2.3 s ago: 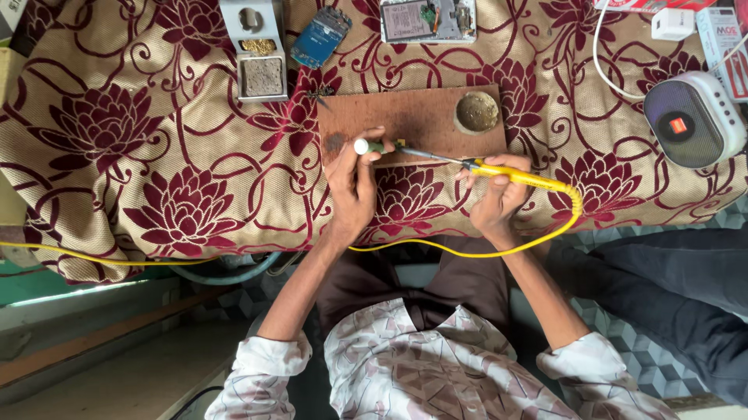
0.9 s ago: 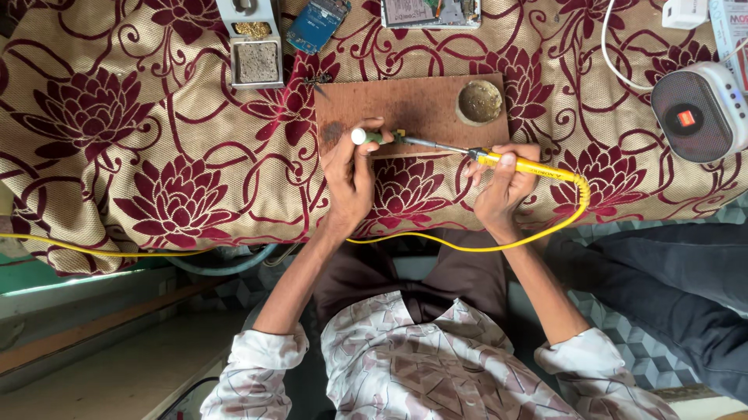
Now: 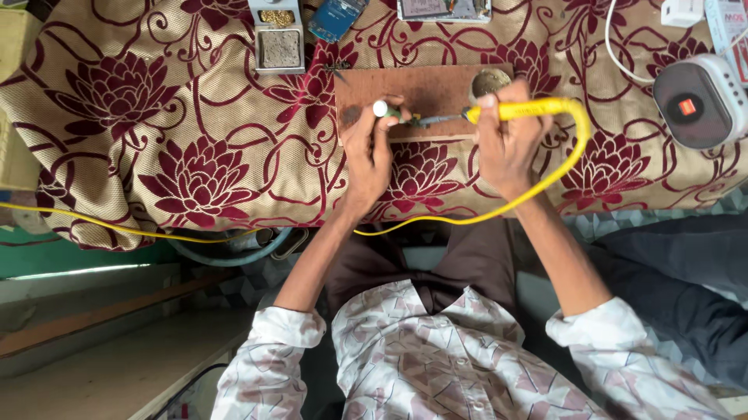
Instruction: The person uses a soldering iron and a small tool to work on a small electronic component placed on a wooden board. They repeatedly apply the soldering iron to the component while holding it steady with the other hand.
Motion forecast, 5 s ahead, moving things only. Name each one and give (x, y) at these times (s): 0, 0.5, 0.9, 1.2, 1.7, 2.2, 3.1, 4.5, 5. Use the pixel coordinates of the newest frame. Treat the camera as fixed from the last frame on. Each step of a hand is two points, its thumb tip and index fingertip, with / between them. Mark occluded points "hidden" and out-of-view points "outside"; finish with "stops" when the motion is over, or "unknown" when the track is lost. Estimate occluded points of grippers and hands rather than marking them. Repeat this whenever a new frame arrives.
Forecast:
yellow soldering iron: (493, 113) (482, 88) (498, 136) (532, 129) (530, 138) (520, 146) (519, 148) (519, 146) (524, 143)
green screwdriver with white cap: (392, 112) (378, 109) (360, 112) (383, 112) (386, 118) (346, 117) (367, 129) (424, 153) (428, 150)
small green circuit board: (415, 120) (415, 120) (415, 120) (415, 120) (411, 112) (389, 102) (405, 120) hidden hidden
left hand: (385, 114)/(396, 101) (371, 106)/(382, 104) (357, 110)/(366, 100) (381, 113)/(383, 106) (382, 119)/(392, 114) (346, 118)/(349, 104) (366, 132)/(371, 122) (418, 164)/(422, 143) (407, 162)/(418, 144)
right hand: (484, 99)/(487, 112) (465, 78)/(474, 97) (489, 132)/(499, 120) (530, 134)/(539, 121) (536, 143)/(539, 133) (524, 150)/(527, 141) (525, 150)/(526, 143) (526, 148)/(528, 142) (531, 145)/(533, 140)

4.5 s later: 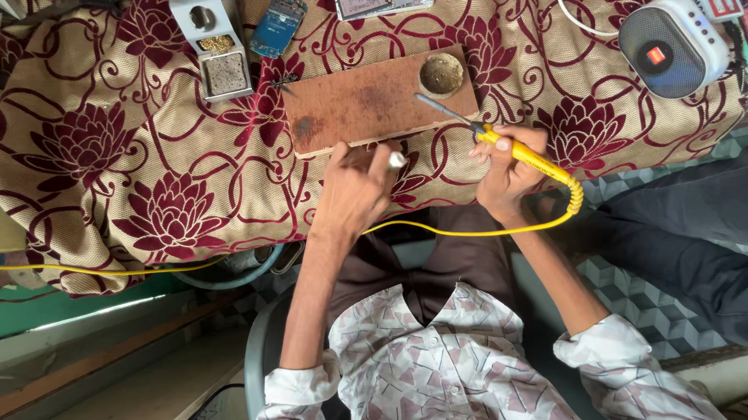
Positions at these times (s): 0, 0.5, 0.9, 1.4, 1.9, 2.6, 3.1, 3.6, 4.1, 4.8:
yellow soldering iron: (493, 139) (497, 135) (501, 138) (507, 127) (492, 128) (476, 124) (472, 119) (493, 108) (504, 107) (514, 98)
green screwdriver with white cap: (393, 160) (403, 153) (391, 150) (309, 73) (338, 78) (349, 90) (339, 107) (338, 104) (336, 111) (327, 113)
left hand: (388, 172)/(388, 149) (382, 169)/(391, 148) (367, 157)/(376, 140) (316, 72)/(314, 76) (311, 69)/(334, 70) (326, 73)/(345, 76) (318, 109)/(337, 99) (327, 104)/(338, 101) (320, 106)/(335, 106) (311, 112)/(325, 106)
right hand: (501, 140)/(503, 132) (504, 136)/(508, 130) (508, 137)/(511, 128) (517, 139)/(519, 121) (499, 142)/(500, 125) (472, 125)/(479, 111) (486, 124)/(479, 110) (526, 103)/(504, 103) (532, 101)/(510, 100) (525, 112)/(525, 93)

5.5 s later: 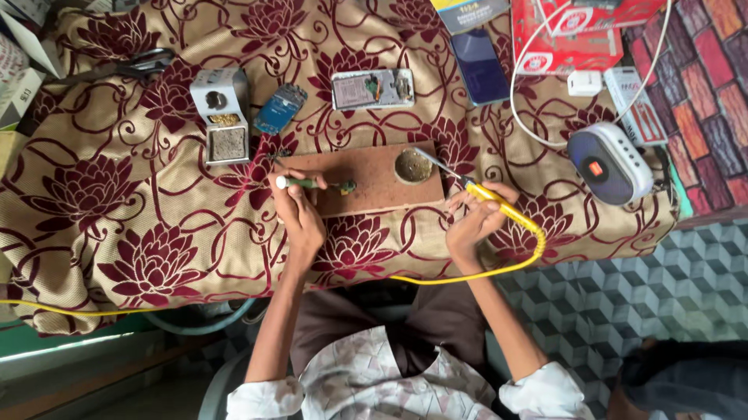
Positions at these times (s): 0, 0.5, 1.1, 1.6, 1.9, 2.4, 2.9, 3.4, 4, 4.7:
yellow soldering iron: (479, 190) (480, 190) (463, 187) (434, 204) stops
green screwdriver with white cap: (305, 183) (296, 187) (298, 191) (303, 189) (305, 194) (306, 205) stops
left hand: (289, 183)/(302, 180) (283, 183)/(298, 183) (289, 189)/(299, 187) (298, 190)/(305, 185) (299, 194)/(306, 190) (302, 203)/(303, 198) stops
right hand: (494, 204)/(485, 187) (501, 195)/(486, 186) (486, 197)/(475, 180) (452, 200)/(442, 201) (452, 199)/(440, 200) (459, 198)/(446, 202) stops

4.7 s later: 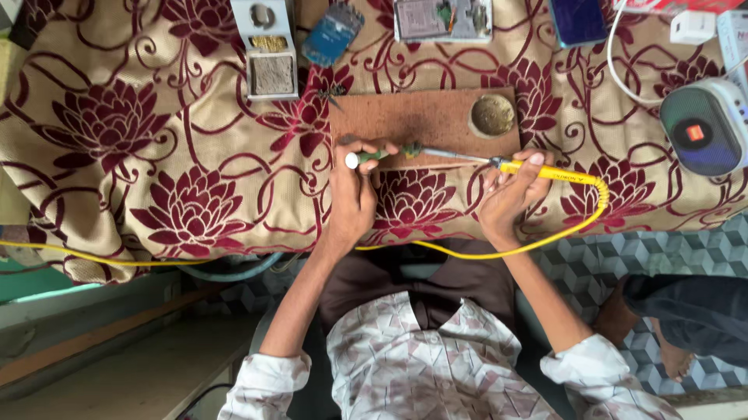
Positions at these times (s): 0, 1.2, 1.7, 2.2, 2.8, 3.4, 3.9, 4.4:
yellow soldering iron: (511, 167) (513, 169) (511, 169) (511, 170) (512, 170) (573, 159) (559, 161) (564, 161)
right hand: (541, 161)/(520, 165) (546, 162)/(524, 165) (543, 162)/(523, 165) (545, 164)/(523, 166) (540, 162)/(523, 163) (594, 164)/(580, 151) (594, 159)/(572, 153) (603, 161)/(579, 151)

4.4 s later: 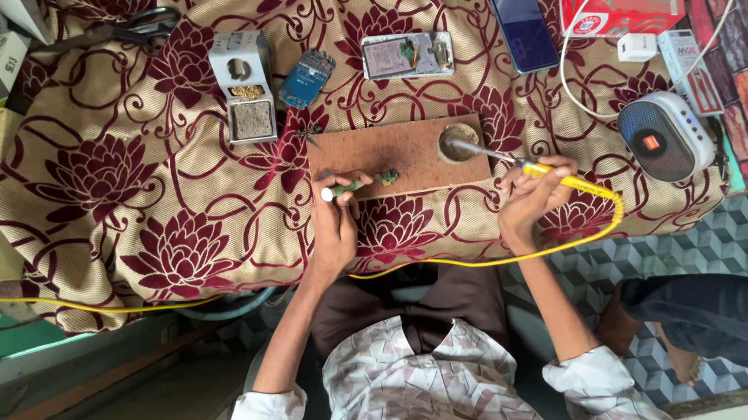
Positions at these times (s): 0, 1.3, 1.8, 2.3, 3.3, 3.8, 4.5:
yellow soldering iron: (533, 169) (485, 187) (487, 188) (484, 187) (482, 186) (471, 190) (563, 164)
right hand: (567, 167)/(546, 159) (515, 178)/(498, 181) (512, 178)/(499, 184) (507, 174)/(498, 181) (505, 175)/(496, 181) (488, 188)/(479, 183) (594, 170)/(574, 160)

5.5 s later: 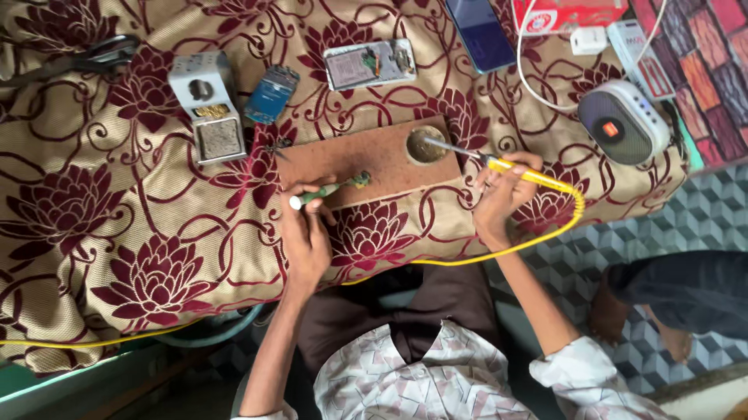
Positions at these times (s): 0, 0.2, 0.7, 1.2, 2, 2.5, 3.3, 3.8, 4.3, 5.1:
yellow soldering iron: (500, 165) (501, 168) (502, 163) (455, 184) (460, 189) (459, 187) (457, 186) (458, 188) (461, 187) (455, 186)
green screwdriver with white cap: (320, 194) (321, 193) (322, 194) (321, 195) (325, 195) (326, 195) (324, 194) (326, 195) (338, 189) (348, 204)
left hand: (314, 197)/(316, 190) (315, 197)/(317, 189) (316, 196)/(317, 189) (317, 194)/(318, 189) (321, 196)/(322, 190) (321, 198)/(322, 192) (320, 198)/(321, 192) (320, 196)/(323, 191) (321, 223)/(346, 205) (336, 231)/(352, 214)
right hand: (525, 162)/(512, 156) (531, 165)/(514, 160) (528, 167)/(513, 159) (479, 178)/(467, 176) (482, 178)/(469, 182) (481, 178)/(468, 182) (478, 179)/(465, 182) (474, 177)/(465, 183) (478, 179)/(467, 180) (467, 183)/(462, 180)

